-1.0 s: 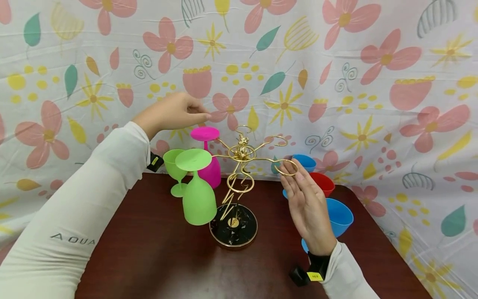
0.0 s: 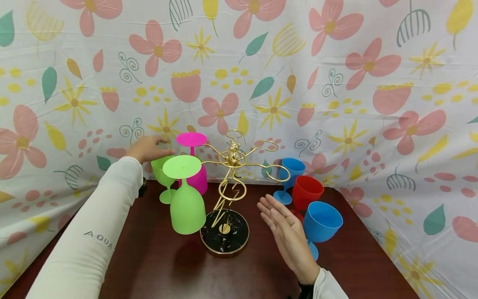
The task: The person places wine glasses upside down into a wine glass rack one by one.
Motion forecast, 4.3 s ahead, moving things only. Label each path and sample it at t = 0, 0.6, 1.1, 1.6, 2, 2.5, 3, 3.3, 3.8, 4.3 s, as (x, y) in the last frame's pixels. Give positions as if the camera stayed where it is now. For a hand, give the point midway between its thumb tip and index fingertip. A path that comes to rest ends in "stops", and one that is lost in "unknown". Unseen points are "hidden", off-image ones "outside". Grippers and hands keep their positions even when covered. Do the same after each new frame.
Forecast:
green plastic wine glass: (164, 177) (165, 177) (162, 181) (160, 185) (157, 187) (145, 201) (148, 223) (159, 236) (182, 246) (207, 256)
left hand: (178, 147) (174, 158) (173, 166) (170, 170) (164, 169) (148, 186) (137, 205) (142, 218) unknown
right hand: (277, 201) (262, 216) (255, 222) (252, 226) (253, 226) (255, 224) (257, 222) (257, 222) (256, 224) (239, 235)

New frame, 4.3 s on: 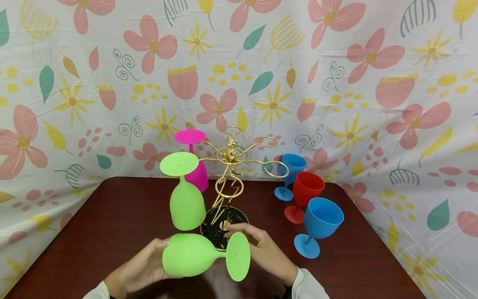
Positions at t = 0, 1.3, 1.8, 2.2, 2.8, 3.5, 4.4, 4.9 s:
green plastic wine glass: (202, 256) (222, 261) (226, 263) (227, 264) (221, 258) (200, 236) (214, 215) (221, 212)
left hand: (185, 239) (213, 248) (229, 256) (236, 254) (230, 244) (206, 220) (222, 194) (231, 190)
right hand: (238, 233) (237, 242) (233, 237) (231, 240) (243, 236) (290, 180) stops

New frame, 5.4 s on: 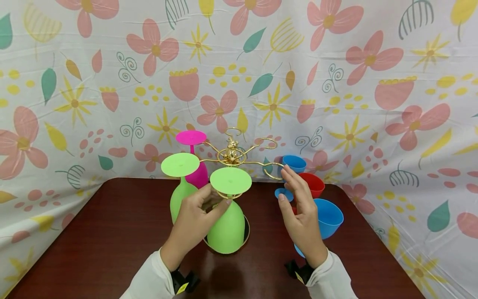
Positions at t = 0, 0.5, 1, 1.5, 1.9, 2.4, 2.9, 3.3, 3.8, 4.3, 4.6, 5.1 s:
left hand: (238, 199) (237, 203) (216, 202) (195, 176) (213, 144) (243, 135) (242, 144) (243, 147) (237, 147) (240, 146) stops
right hand: (287, 184) (288, 184) (288, 184) (288, 185) (288, 185) (288, 185) (288, 185) (289, 183) (291, 139) (271, 133) (270, 134) (275, 136)

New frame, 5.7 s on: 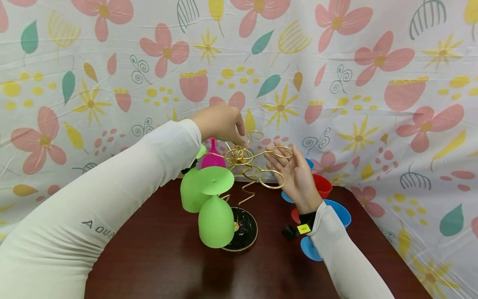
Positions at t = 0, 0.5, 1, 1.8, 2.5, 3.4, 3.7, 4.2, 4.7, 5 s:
left hand: (252, 144) (247, 146) (244, 145) (246, 144) (250, 143) (251, 135) (247, 138) (214, 170) (208, 201) (210, 204)
right hand: (291, 144) (294, 150) (294, 155) (292, 157) (294, 156) (303, 158) (306, 160) (305, 161) (305, 162) (306, 170)

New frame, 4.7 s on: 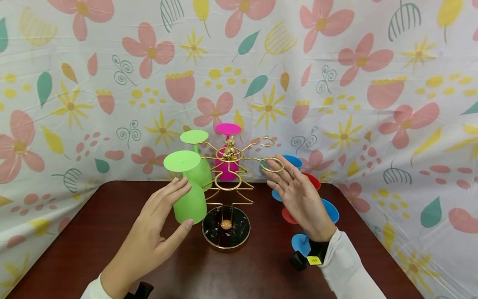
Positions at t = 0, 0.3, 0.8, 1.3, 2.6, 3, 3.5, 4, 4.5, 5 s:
blue plastic wine glass: (326, 218) (326, 218) (313, 226) (309, 227) (270, 226) (263, 228) (257, 229) (254, 230) (244, 231) (233, 232)
left hand: (198, 204) (200, 207) (203, 212) (202, 216) (217, 220) (234, 224) (257, 222) (261, 224) (249, 226) (240, 222)
right hand: (294, 161) (295, 169) (313, 204) (311, 208) (284, 213) (273, 217) (267, 221) (265, 224) (271, 204) (290, 172)

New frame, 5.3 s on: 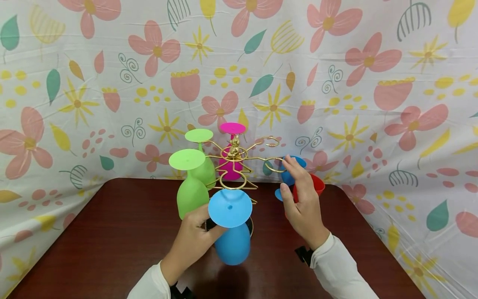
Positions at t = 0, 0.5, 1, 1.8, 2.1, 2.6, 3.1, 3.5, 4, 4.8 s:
blue plastic wine glass: (232, 230) (212, 224) (197, 220) (217, 204) (221, 202) (230, 206) (232, 211) stops
left hand: (239, 217) (220, 209) (208, 201) (227, 182) (234, 180) (243, 190) (241, 198) (220, 196) (219, 164) (245, 137)

